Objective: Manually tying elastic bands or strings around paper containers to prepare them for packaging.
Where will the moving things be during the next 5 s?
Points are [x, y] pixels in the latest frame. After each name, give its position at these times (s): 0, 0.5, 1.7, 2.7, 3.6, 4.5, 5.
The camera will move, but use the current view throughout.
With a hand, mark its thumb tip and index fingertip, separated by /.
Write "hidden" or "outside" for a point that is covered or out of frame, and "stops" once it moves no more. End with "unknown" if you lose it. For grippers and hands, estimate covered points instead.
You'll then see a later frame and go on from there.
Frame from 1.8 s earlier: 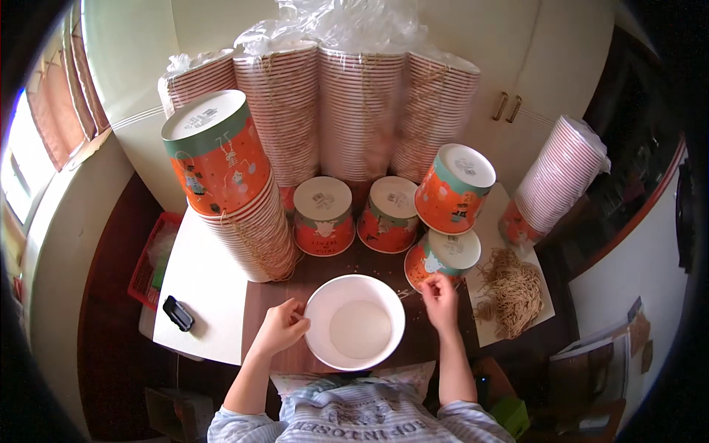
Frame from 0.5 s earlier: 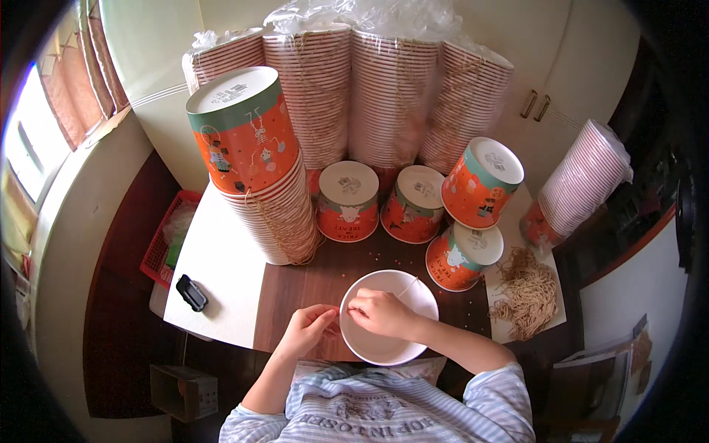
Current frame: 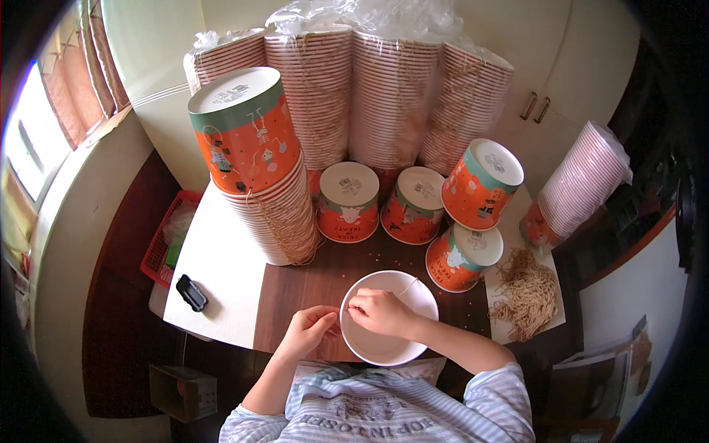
piece of tan twine: [405, 289] [405, 289] [329, 312] [351, 305] [348, 303] [343, 305] [338, 301]
right hand: [349, 310]/[351, 307] [349, 310]/[351, 308] [353, 315]/[355, 310] [366, 311]/[360, 303] [358, 315]/[362, 312] [347, 309]/[347, 304] [345, 309]/[345, 304]

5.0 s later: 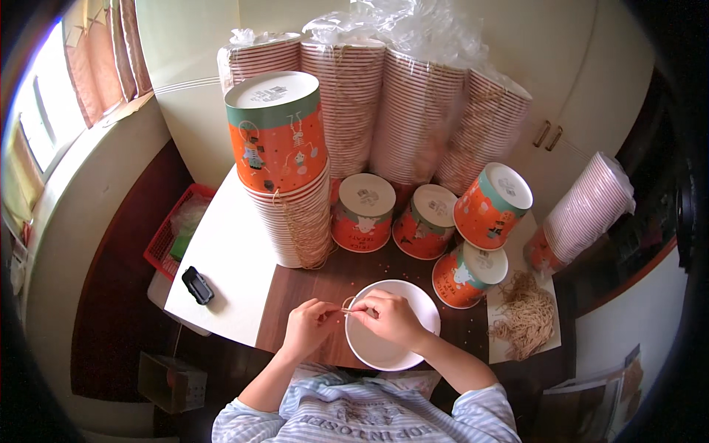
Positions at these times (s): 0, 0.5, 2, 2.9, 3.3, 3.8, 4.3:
piece of tan twine: [348, 306] [349, 304] [350, 310] stops
left hand: [337, 317]/[337, 307] [339, 310]/[340, 301] [340, 311]/[333, 299] [345, 320]/[345, 314] [337, 305]/[335, 307] [348, 323]/[348, 322] [342, 313]/[341, 315]

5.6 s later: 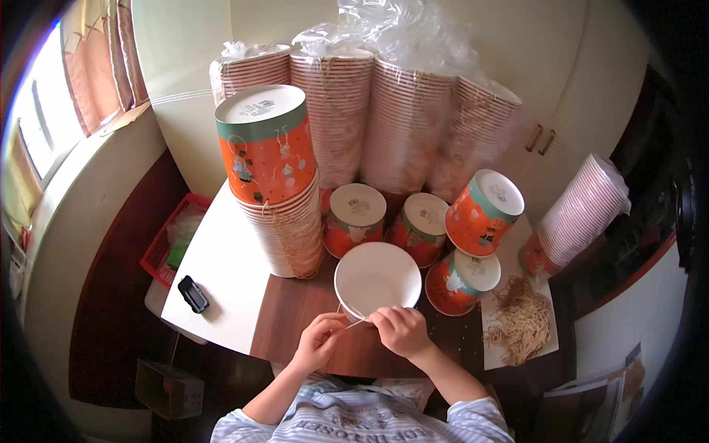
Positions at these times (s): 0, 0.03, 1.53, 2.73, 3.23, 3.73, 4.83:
paper bucket with white inside: [378, 282] [377, 280] [377, 280] [381, 273] [381, 272] [373, 303] [375, 306]
piece of tan twine: [354, 323] [357, 320] [363, 353] [365, 350] [369, 354] [408, 367] [354, 286]
left hand: [341, 334]/[344, 330] [341, 332]/[344, 328] [354, 325]/[356, 326] [363, 307]/[361, 313] [335, 288]/[345, 274] [392, 357]/[400, 344] [332, 292]/[329, 292]
right hand: [371, 327]/[373, 323] [373, 325]/[376, 321] [344, 385]/[343, 382] [345, 385]/[344, 383] [379, 411]/[387, 407] [458, 322]/[448, 344] [344, 290]/[343, 285]

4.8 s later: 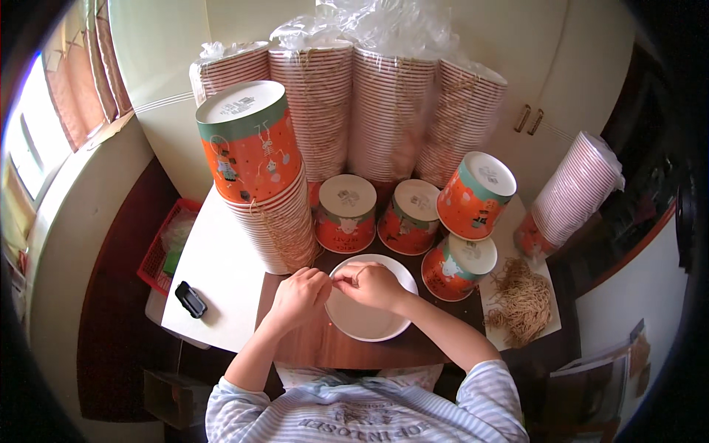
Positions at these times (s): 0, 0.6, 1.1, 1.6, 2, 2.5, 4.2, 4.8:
paper bucket with white inside: [371, 298] [371, 298] [371, 298] [371, 299] [372, 299] [371, 299] [395, 303] [392, 283]
piece of tan twine: [348, 279] [355, 272] [354, 273] [353, 273] [352, 273] [352, 273] [392, 313] [371, 321]
left hand: [327, 288]/[324, 287] [322, 282]/[326, 279] [321, 287]/[327, 279] [321, 289]/[328, 280] [321, 289]/[328, 279] [322, 289]/[328, 280] [370, 337]/[371, 324] [363, 323]/[362, 316]
right hand: [338, 285]/[337, 280] [339, 284]/[340, 281] [337, 284]/[340, 281] [337, 285]/[338, 282] [336, 283]/[338, 280] [337, 284]/[337, 282] [383, 331]/[366, 312] [380, 316]/[379, 312]

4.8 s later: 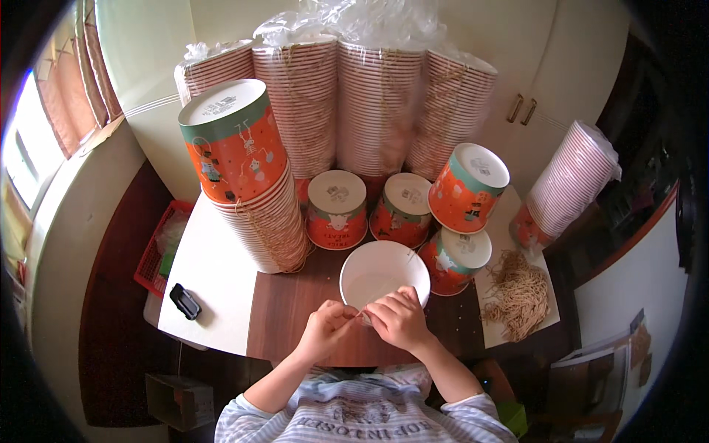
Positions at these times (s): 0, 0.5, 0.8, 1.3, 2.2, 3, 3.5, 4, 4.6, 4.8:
piece of tan twine: [364, 318] [358, 305] [356, 316] [380, 293] [391, 284] stops
left hand: [356, 320]/[356, 313] [347, 312]/[347, 311] [349, 318]/[346, 312] [346, 322]/[344, 305] [344, 316]/[346, 308] [351, 316]/[351, 308] [350, 316]/[351, 298] [351, 317]/[352, 301] [355, 321]/[353, 316] [347, 315]/[349, 314]
right hand: [373, 313]/[371, 309] [362, 342]/[364, 342] [362, 325]/[362, 310] [360, 317]/[360, 306] [363, 315]/[366, 303] [362, 314]/[371, 304] [364, 313]/[370, 308] stops

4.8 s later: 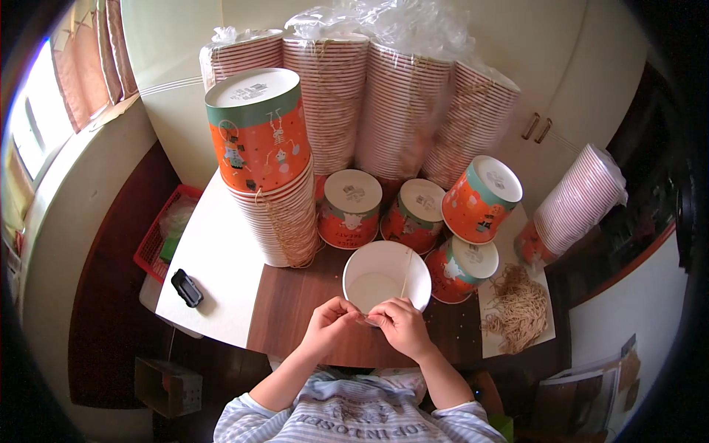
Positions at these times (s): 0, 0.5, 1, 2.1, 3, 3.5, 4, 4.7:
piece of tan twine: [403, 288] [402, 288] [403, 288] [403, 286] [390, 308] [394, 307] [397, 305] [381, 320]
left hand: [355, 315]/[357, 314] [359, 318]/[360, 317] [354, 312]/[353, 309] [358, 322]/[360, 314] [341, 327]/[344, 322] [355, 334]/[357, 334] [356, 331]/[360, 330] [355, 311]/[358, 315]
right hand: [372, 316]/[374, 313] [372, 315]/[374, 312] [372, 315]/[373, 312] [371, 316]/[372, 312] [351, 355]/[347, 343] [356, 355]/[354, 347] [363, 340]/[364, 334] [378, 334]/[372, 325]

